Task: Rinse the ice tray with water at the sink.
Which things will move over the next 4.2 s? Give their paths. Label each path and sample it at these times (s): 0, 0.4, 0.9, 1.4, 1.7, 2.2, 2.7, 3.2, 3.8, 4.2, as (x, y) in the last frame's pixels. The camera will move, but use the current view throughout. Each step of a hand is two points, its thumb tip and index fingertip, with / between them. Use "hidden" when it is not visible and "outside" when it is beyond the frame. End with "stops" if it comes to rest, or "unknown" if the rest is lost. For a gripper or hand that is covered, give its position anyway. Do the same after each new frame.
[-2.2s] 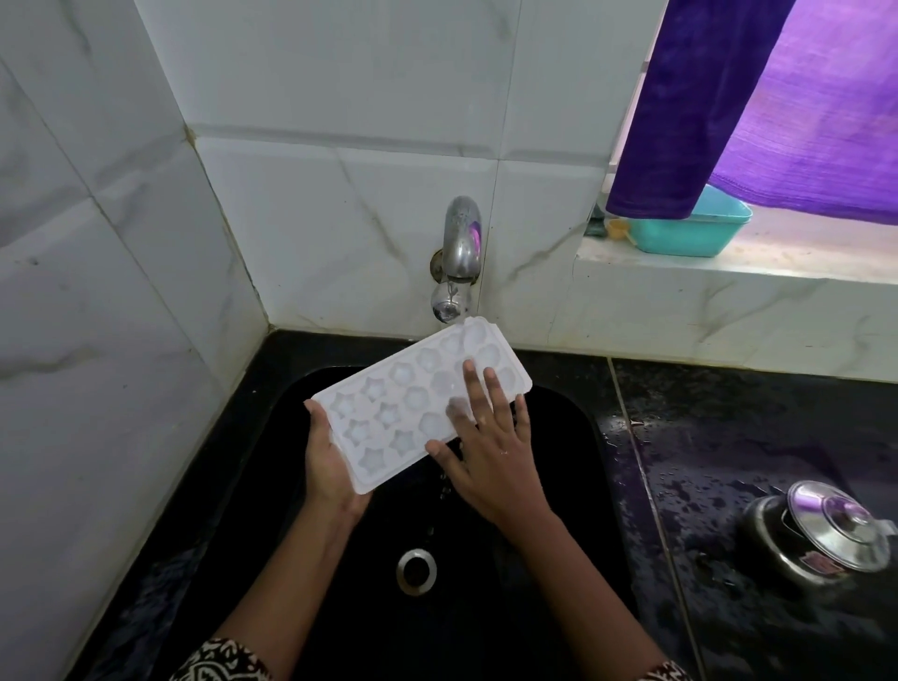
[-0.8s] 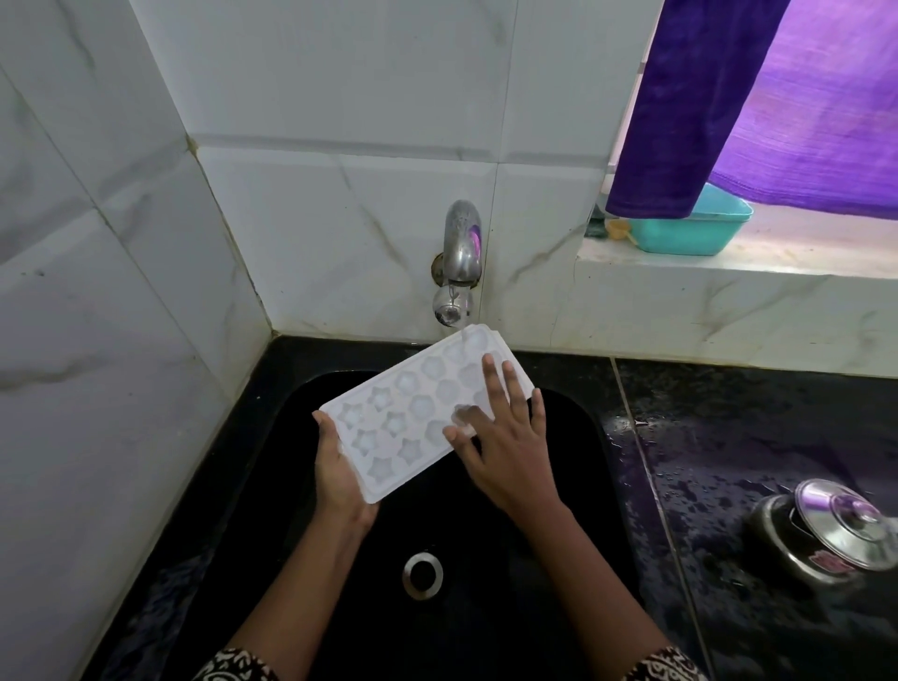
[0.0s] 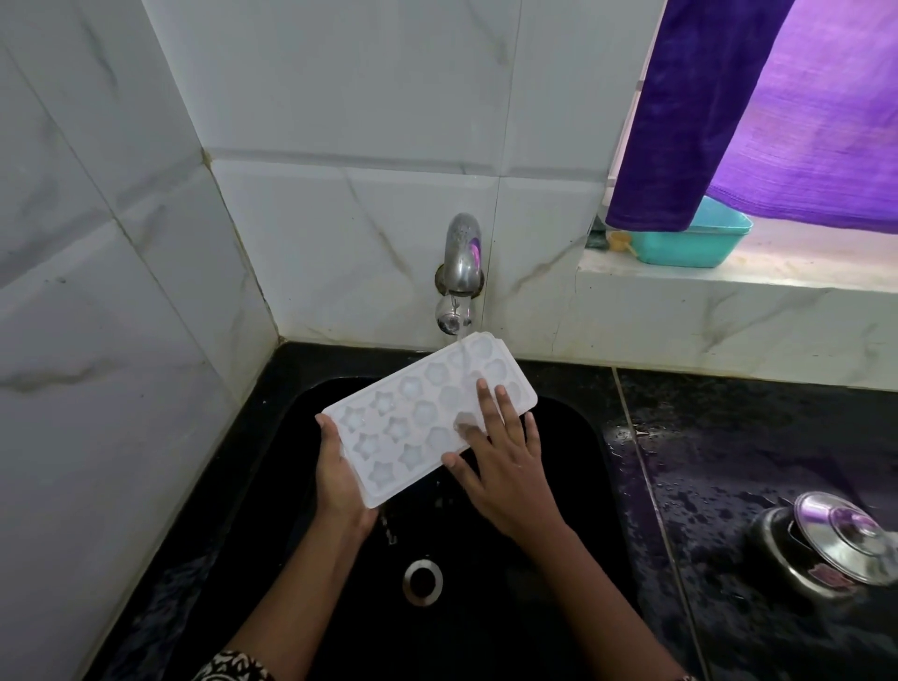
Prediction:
white plastic ice tray: (428, 416) (450, 423) (466, 427) (464, 424) (466, 424) (474, 427) (476, 422) (474, 419) (466, 427) (469, 419)
left hand: (323, 411)/(386, 397) (347, 414)/(408, 408) (360, 411)/(423, 408) (361, 410)/(427, 406) (365, 408)/(432, 406) (371, 407)/(437, 406) (371, 401)/(437, 399) (367, 400)/(434, 397) (360, 406)/(426, 402) (362, 400)/(430, 396)
right hand: (447, 448)/(458, 430) (457, 423)/(462, 402) (437, 410)/(446, 401) (427, 418)/(439, 397) (428, 412)/(444, 401) (437, 404)/(453, 398) (447, 401)/(457, 396) (431, 411)/(448, 386) (429, 405)/(445, 395) (432, 414)/(442, 386)

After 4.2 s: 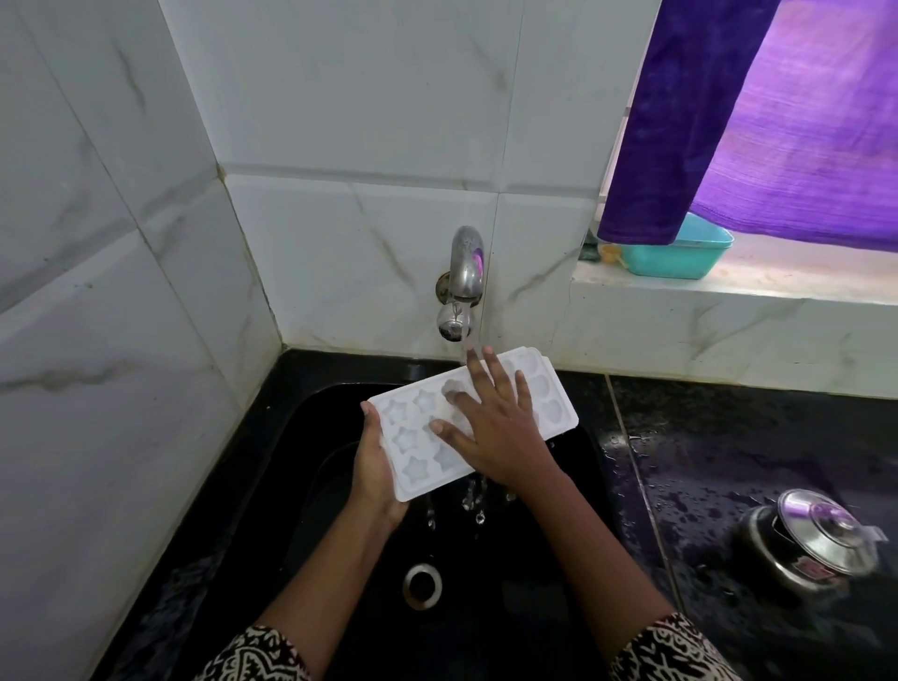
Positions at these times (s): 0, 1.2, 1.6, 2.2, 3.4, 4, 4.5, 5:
white plastic ice tray: (470, 421) (468, 414) (472, 413) (470, 414) (467, 418) (473, 411) (477, 411) (459, 400)
left hand: (368, 402)/(433, 400) (367, 394)/(428, 392) (372, 393)/(438, 393) (371, 398)/(436, 395) (369, 397)/(432, 396) (373, 391)/(439, 392) (375, 386)/(443, 387) (357, 377)/(420, 380)
right hand: (436, 415)/(444, 390) (455, 420)/(463, 410) (441, 422)/(456, 408) (438, 422)/(456, 409) (450, 420)/(457, 411) (449, 433)/(458, 398) (446, 434)/(460, 398) (457, 440)/(468, 430)

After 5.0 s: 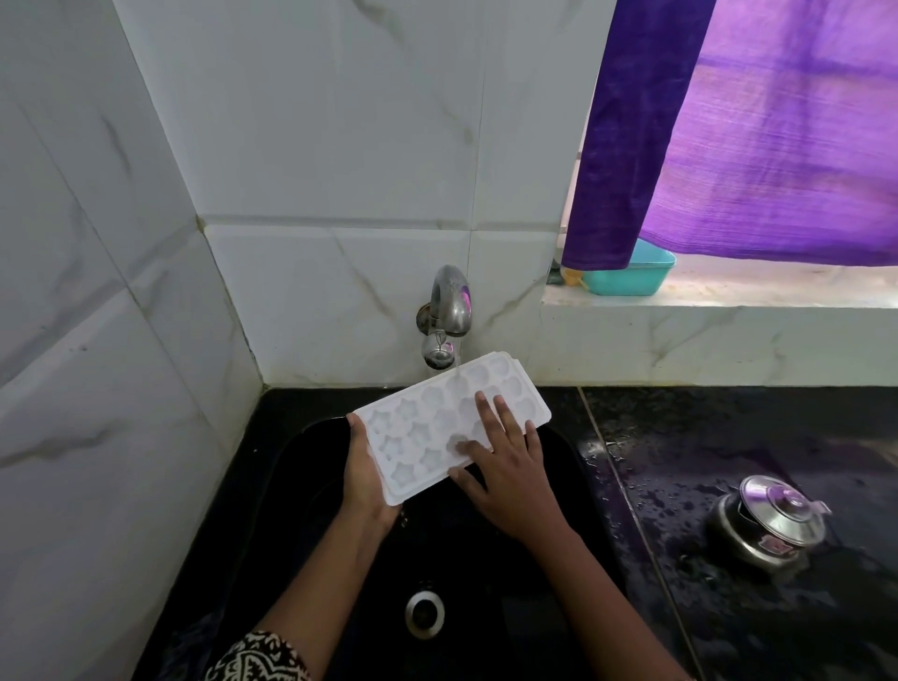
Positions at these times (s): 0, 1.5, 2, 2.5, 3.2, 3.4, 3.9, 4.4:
white plastic ice tray: (450, 425) (445, 425) (454, 429) (446, 432) (451, 438) (456, 441) (496, 455) (495, 449)
left hand: (351, 413)/(411, 409) (353, 415)/(409, 412) (364, 419)/(419, 417) (356, 423)/(412, 419) (360, 429)/(417, 425) (365, 428)/(422, 425) (401, 436)/(457, 437) (401, 430)/(460, 426)
right hand: (454, 464)/(462, 453) (436, 466)/(446, 444) (446, 447)/(460, 456) (443, 465)/(455, 455) (451, 463)/(461, 465) (445, 472)/(454, 461) (465, 441)/(463, 434) (429, 450)/(447, 443)

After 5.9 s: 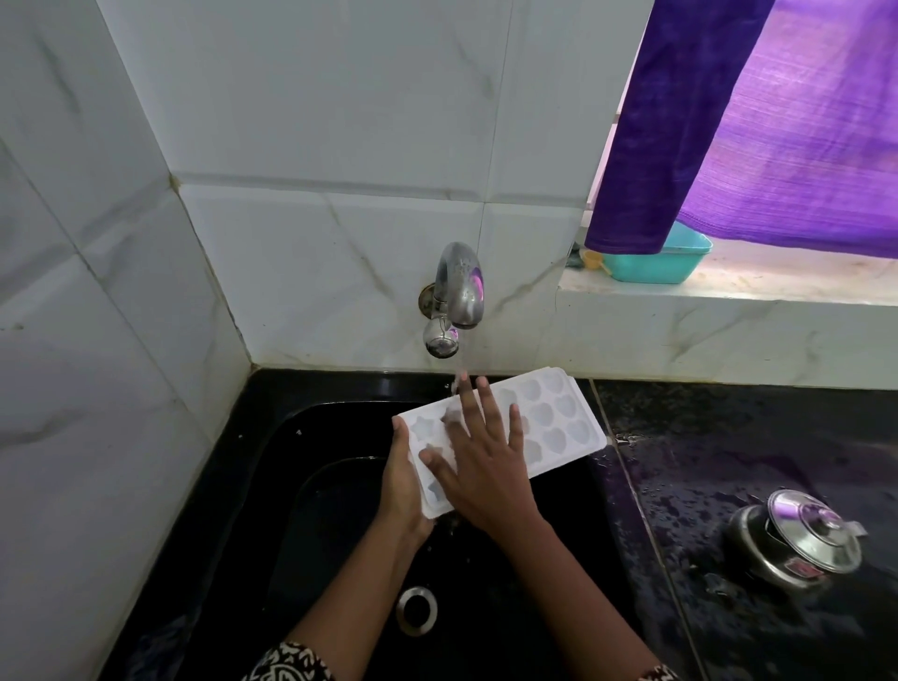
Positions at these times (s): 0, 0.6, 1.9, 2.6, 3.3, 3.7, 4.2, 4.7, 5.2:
white plastic ice tray: (501, 441) (507, 443) (490, 422) (482, 414) (489, 422) (488, 421) (487, 424) (479, 416) (479, 419)
left hand: (400, 420)/(462, 415) (400, 420)/(463, 423) (392, 401)/(459, 402) (384, 394)/(448, 393) (389, 400)/(454, 401) (388, 402)/(450, 396) (391, 404)/(455, 403) (381, 403)/(438, 402) (383, 406)/(442, 406)
right hand: (426, 439)/(447, 426) (459, 449)/(463, 446) (438, 428)/(451, 436) (426, 444)/(444, 422) (440, 433)/(454, 434) (431, 447)/(449, 431) (445, 441)/(457, 437) (469, 461)/(472, 444) (446, 462)/(460, 459)

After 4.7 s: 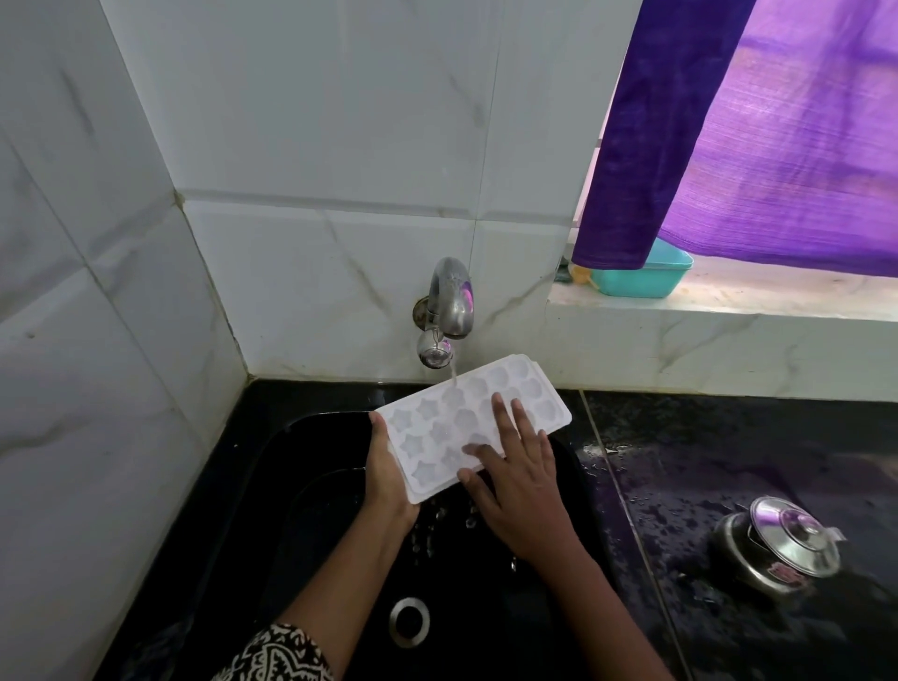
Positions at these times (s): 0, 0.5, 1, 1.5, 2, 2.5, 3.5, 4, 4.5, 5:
white plastic ice tray: (471, 425) (471, 429) (465, 434) (465, 430) (467, 425) (460, 425) (515, 447) (519, 448) (512, 452) (516, 442)
left hand: (375, 412)/(431, 412) (377, 415)/(435, 416) (371, 421)/(430, 420) (370, 418)/(429, 415) (373, 415)/(431, 413) (369, 416)/(428, 413) (416, 426)/(467, 428) (424, 426)/(473, 426) (420, 417)/(473, 421) (425, 411)/(472, 413)
right hand: (460, 468)/(464, 452) (438, 470)/(452, 467) (436, 481)/(447, 469) (431, 483)/(445, 467) (426, 470)/(446, 468) (447, 471)/(453, 460) (433, 450)/(437, 453) (427, 436)/(437, 446) (437, 430)/(445, 440) (434, 433)/(439, 430)

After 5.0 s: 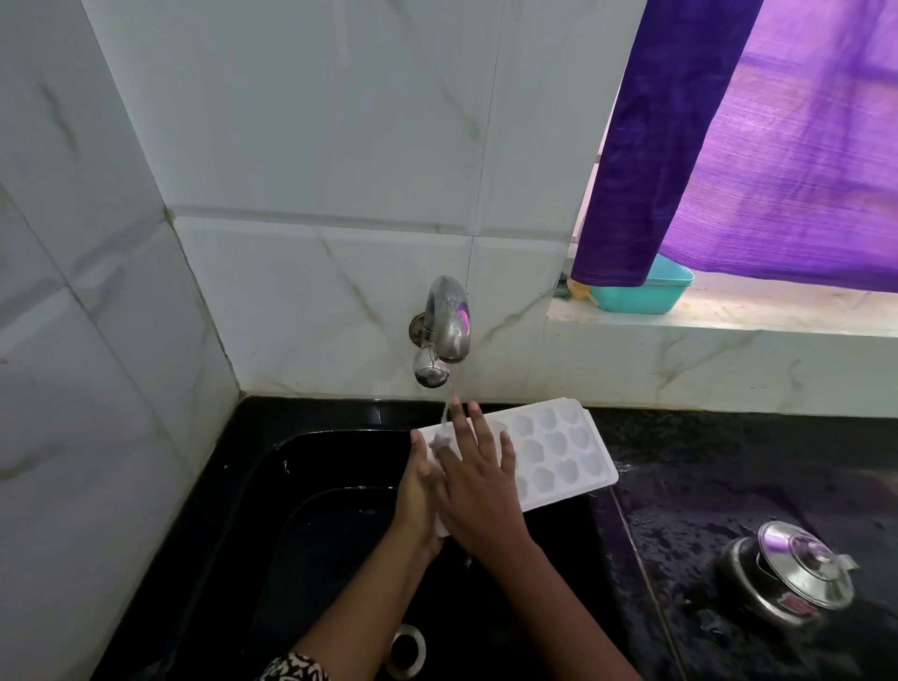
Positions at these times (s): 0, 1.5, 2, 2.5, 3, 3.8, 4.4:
white plastic ice tray: (515, 465) (513, 454) (515, 456) (492, 450) (492, 447) (486, 443) (481, 443)
left hand: (421, 433)/(469, 434) (417, 421)/(476, 426) (417, 423)/(474, 425) (397, 428)/(459, 427) (396, 433)/(452, 424) (390, 432)/(449, 428) (385, 432)/(446, 430)
right hand: (430, 456)/(435, 452) (442, 470)/(451, 470) (441, 465)/(449, 470) (426, 486)/(431, 471) (417, 477)/(425, 478) (445, 510)/(443, 495) (425, 506)/(434, 505)

